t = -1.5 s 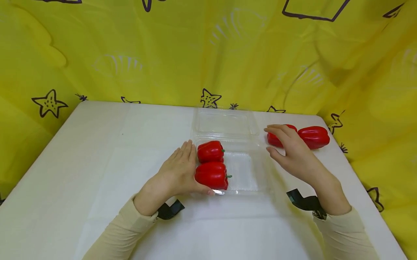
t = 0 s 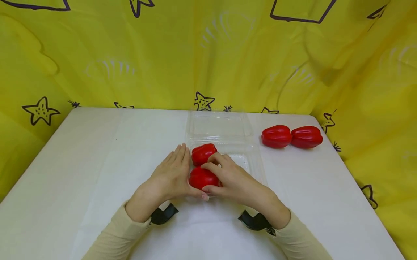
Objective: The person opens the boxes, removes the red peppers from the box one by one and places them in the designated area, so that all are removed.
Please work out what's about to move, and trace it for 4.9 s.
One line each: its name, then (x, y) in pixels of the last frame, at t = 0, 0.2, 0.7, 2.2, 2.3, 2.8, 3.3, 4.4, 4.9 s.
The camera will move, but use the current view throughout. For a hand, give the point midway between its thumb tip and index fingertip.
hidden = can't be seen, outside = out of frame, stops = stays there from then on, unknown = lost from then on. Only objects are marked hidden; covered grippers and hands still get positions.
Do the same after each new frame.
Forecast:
large red bell pepper: (205, 179) (206, 179) (208, 178) (213, 178) (214, 178) (221, 175) (231, 165) (264, 146) (273, 145)
right hand: (206, 179) (206, 178) (208, 178) (214, 180) (216, 179) (221, 175) (233, 166) (265, 145) (274, 146)

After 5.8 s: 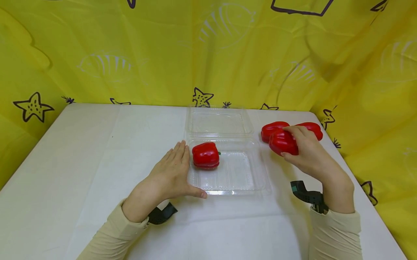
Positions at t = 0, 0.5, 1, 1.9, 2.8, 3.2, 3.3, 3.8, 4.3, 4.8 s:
large red bell pepper: (285, 142) (284, 146) (283, 150) (282, 154) stops
right hand: (287, 143) (284, 145) (281, 150) (284, 154) (279, 147) (268, 145) (263, 145) (240, 144) (222, 149) (212, 153)

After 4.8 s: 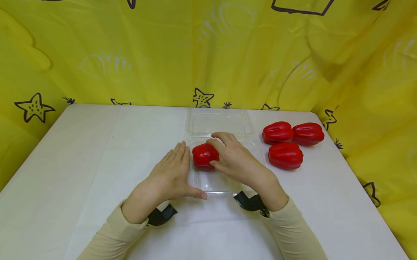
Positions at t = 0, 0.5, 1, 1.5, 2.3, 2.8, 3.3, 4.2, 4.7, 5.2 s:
small red bell pepper: (206, 156) (206, 157) (206, 157) (208, 156) (215, 155) (221, 151) (227, 148) (243, 147) (253, 145) (265, 143)
right hand: (212, 153) (206, 160) (203, 161) (205, 160) (212, 157) (220, 152) (226, 149) (243, 148) (253, 146) (265, 145)

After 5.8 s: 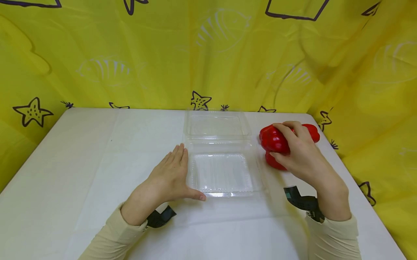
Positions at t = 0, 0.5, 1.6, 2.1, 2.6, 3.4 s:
small red bell pepper: (274, 139) (286, 139) (312, 140) (316, 142) (313, 147) (310, 153)
right hand: (276, 143) (287, 140) (314, 141) (319, 143) (314, 149) (310, 154)

